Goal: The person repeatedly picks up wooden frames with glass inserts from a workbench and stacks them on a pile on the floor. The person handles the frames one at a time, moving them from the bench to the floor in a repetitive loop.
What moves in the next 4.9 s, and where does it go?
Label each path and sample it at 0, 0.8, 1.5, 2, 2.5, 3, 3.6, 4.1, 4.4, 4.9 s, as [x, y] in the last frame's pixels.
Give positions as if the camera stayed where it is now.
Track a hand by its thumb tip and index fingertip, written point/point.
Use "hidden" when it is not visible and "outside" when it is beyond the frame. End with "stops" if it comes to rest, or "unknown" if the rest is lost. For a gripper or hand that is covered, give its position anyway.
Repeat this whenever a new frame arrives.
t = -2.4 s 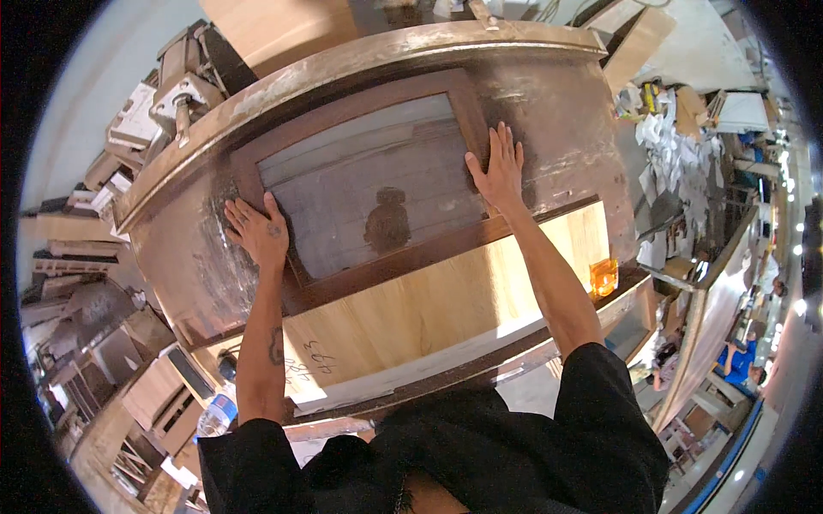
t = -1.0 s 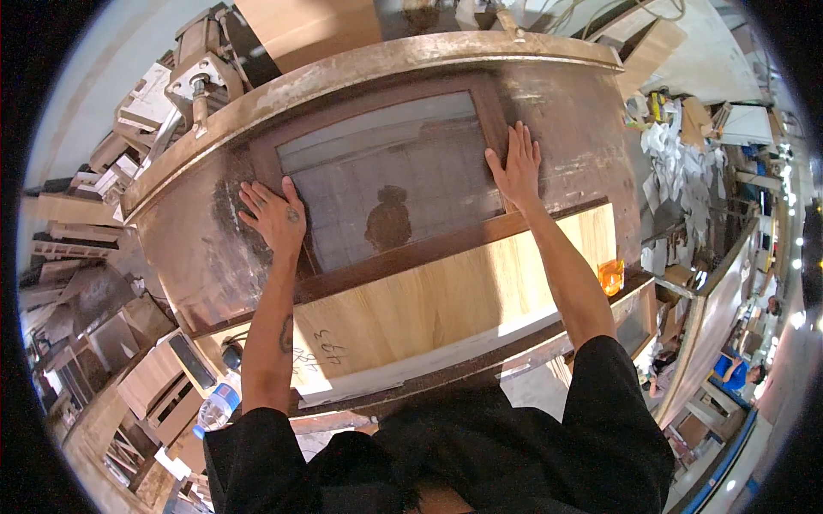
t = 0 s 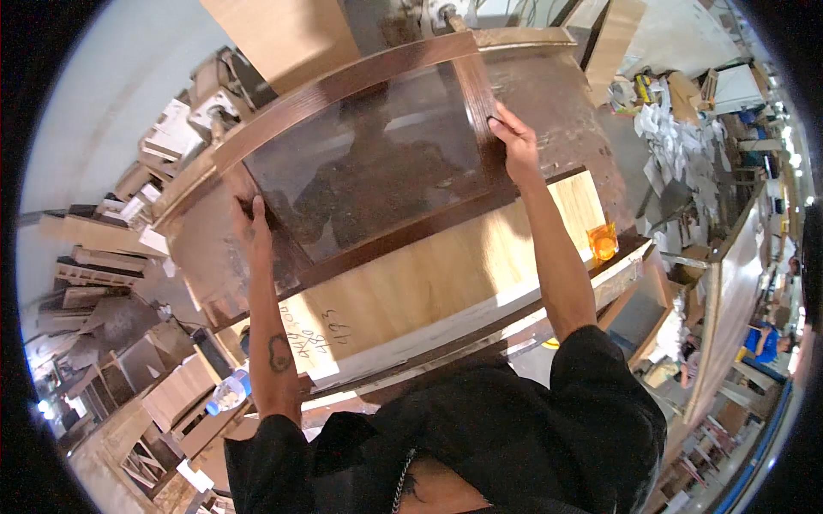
brown wooden frame with glass insert: [364, 164] outside outside outside [417, 482] [431, 471] [428, 467] stops
brown wooden frame with glass insert: [635, 315] [635, 315] [635, 315] [635, 315] [635, 315] [635, 315] [635, 315] [635, 315] [635, 315] [623, 326]
left hand: [258, 198]/[236, 194] [304, 277]/[304, 250] [604, 464]/[602, 461] outside [430, 452]/[434, 442] [436, 436]/[447, 433] [435, 428]/[440, 426] [414, 397]/[415, 392] [445, 362]/[442, 351] [497, 302]/[491, 268]
right hand: [492, 123]/[494, 103] [636, 483]/[663, 465] unknown

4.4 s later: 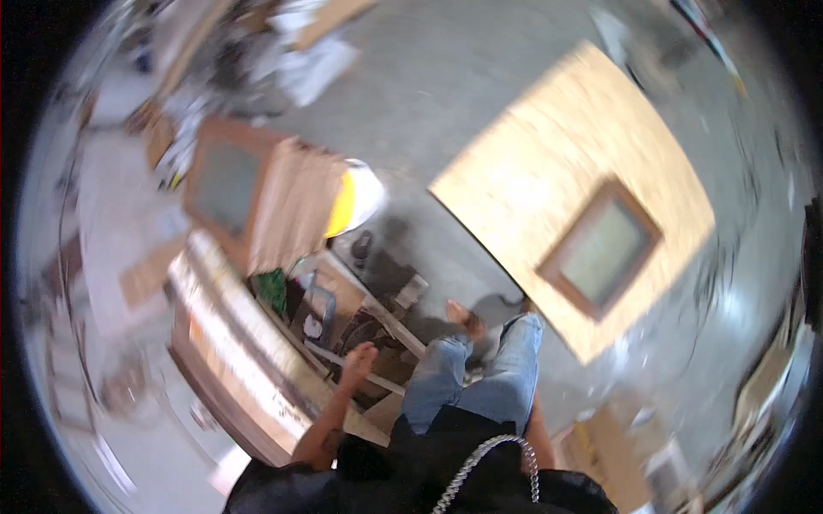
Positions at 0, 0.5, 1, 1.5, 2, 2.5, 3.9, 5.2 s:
brown wooden frame with glass insert: [225, 186] [236, 172] [197, 206] [106, 260] [242, 443] [272, 435] [279, 431] [280, 434]
left hand: [372, 345]/[372, 341] [271, 358]/[257, 372] [271, 355]/[262, 368] [248, 394]/[246, 389] [302, 469]/[309, 465] [307, 466]/[318, 476] [306, 465]/[317, 476] [308, 468]/[323, 470]
right hand: [520, 367]/[516, 369] [320, 194]/[343, 179] [263, 158]/[272, 151] [58, 326]/[53, 301] [191, 413]/[192, 398] [241, 402]/[226, 391] [237, 397]/[225, 389] [228, 402]/[227, 389]

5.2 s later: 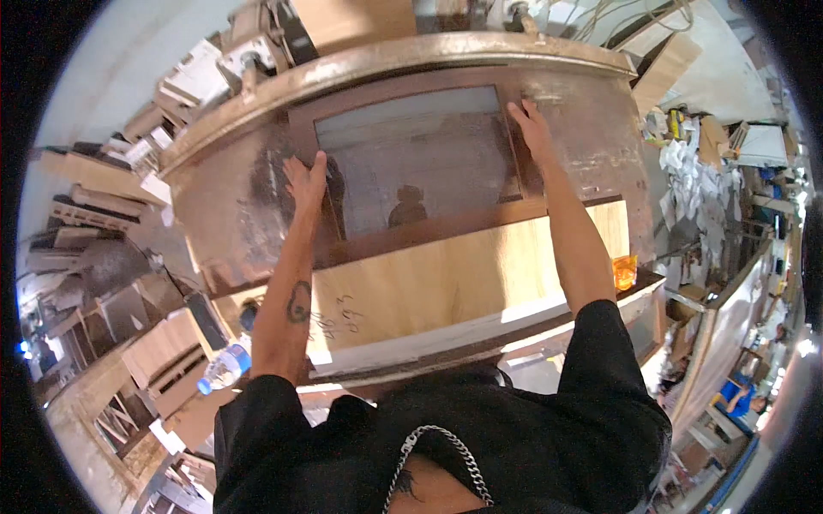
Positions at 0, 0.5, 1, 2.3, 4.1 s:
brown wooden frame with glass insert: [415, 163] [474, 320] [682, 480] [394, 440] [399, 432]
left hand: [318, 151]/[298, 154] [106, 337]/[89, 264] outside [417, 434]/[423, 428] [421, 371]/[419, 357]
right hand: [519, 106]/[527, 101] [637, 297]/[614, 257] [648, 484]/[676, 447] [374, 454]/[359, 447] [377, 393]/[370, 393]

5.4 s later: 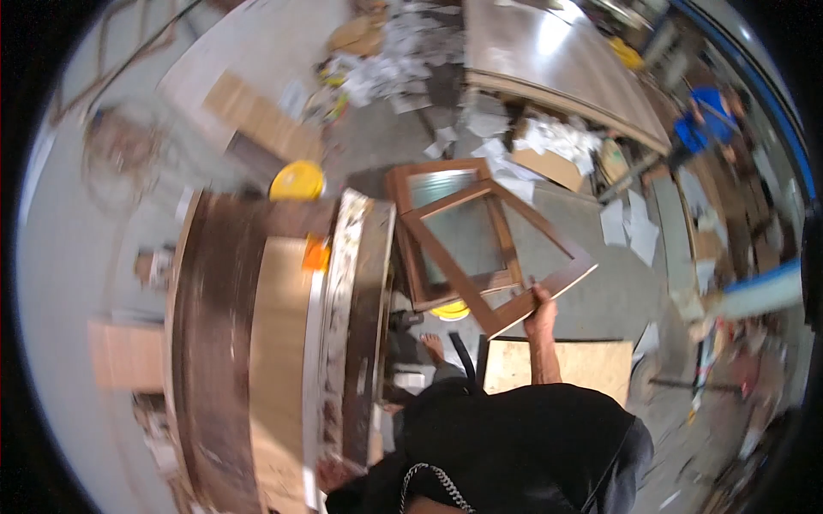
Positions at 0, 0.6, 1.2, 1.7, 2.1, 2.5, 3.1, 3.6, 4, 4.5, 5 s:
brown wooden frame with glass insert: [495, 253] [387, 293] [216, 395] [215, 383] [218, 384] [240, 376] [226, 382] [228, 382] [234, 383] [212, 381] [197, 445]
left hand: [315, 456]/[322, 452] [274, 405]/[274, 387] [209, 447]/[220, 451] [214, 431]/[207, 443] [218, 432]/[213, 447] unknown
right hand: [537, 286]/[533, 282] [350, 374]/[340, 248] [209, 319]/[217, 314] [215, 325]/[209, 302] stops

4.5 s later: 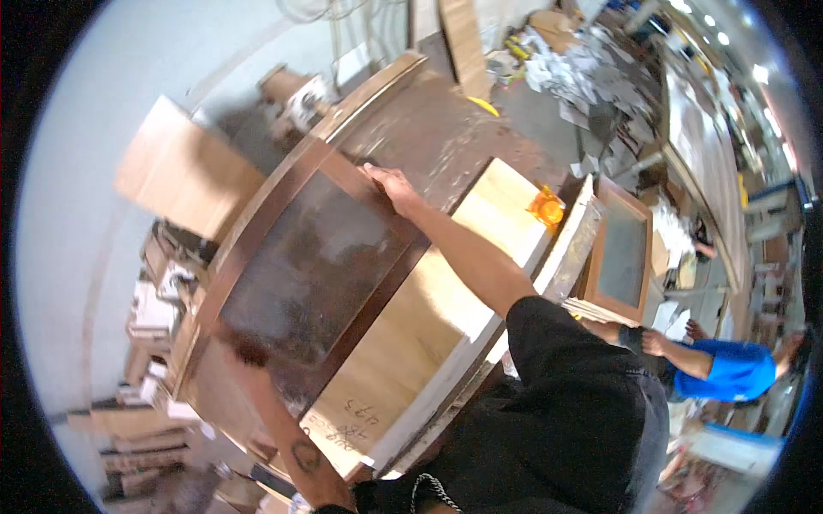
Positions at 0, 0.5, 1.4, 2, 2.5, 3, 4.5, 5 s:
brown wooden frame with glass insert: [312, 270] [338, 371] [551, 458] [508, 464] [506, 461] [504, 468] hidden hidden
brown wooden frame with glass insert: [621, 252] [621, 252] [621, 252] [621, 252] [621, 252] [621, 252] [629, 274] [720, 310]
left hand: [233, 343]/[236, 329] outside/[165, 484] [578, 461]/[580, 447] [527, 463]/[531, 455] [525, 460]/[530, 453] [515, 453]/[509, 448] [490, 331]/[468, 313] [470, 332]/[464, 311]
right hand: [370, 166]/[359, 174] [533, 291]/[498, 294] [554, 506]/[543, 503] [506, 498]/[496, 499] [494, 490]/[492, 493] [471, 488]/[467, 492] [608, 324]/[603, 323] [737, 331]/[737, 321]

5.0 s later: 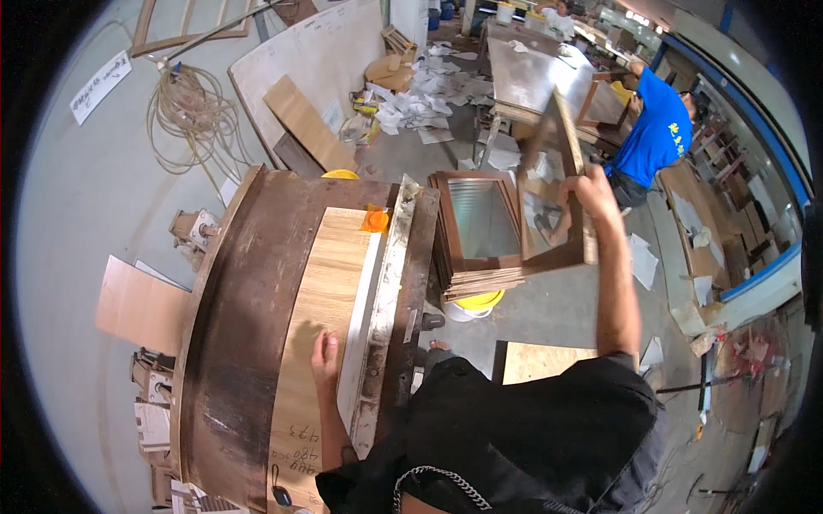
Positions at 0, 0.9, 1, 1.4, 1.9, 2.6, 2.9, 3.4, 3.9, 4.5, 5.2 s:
brown wooden frame with glass insert: [553, 186] [239, 349] [239, 345] [241, 341] [241, 350] [242, 349] [264, 348] [244, 352] [238, 340] [229, 321] [625, 347]
left hand: [332, 340]/[327, 329] [213, 430]/[213, 429] [215, 424]/[215, 426] [233, 408]/[220, 416] [223, 399]/[215, 417] [220, 396]/[213, 416] unknown
right hand: [568, 184]/[569, 178] [252, 299]/[264, 286] [251, 295]/[261, 281] [253, 286]/[254, 270] [251, 283]/[249, 261] [248, 281]/[248, 260] [248, 281]/[248, 260] [246, 286]/[245, 262] [239, 277]/[242, 267] [378, 281]/[355, 283] [612, 442]/[609, 428]

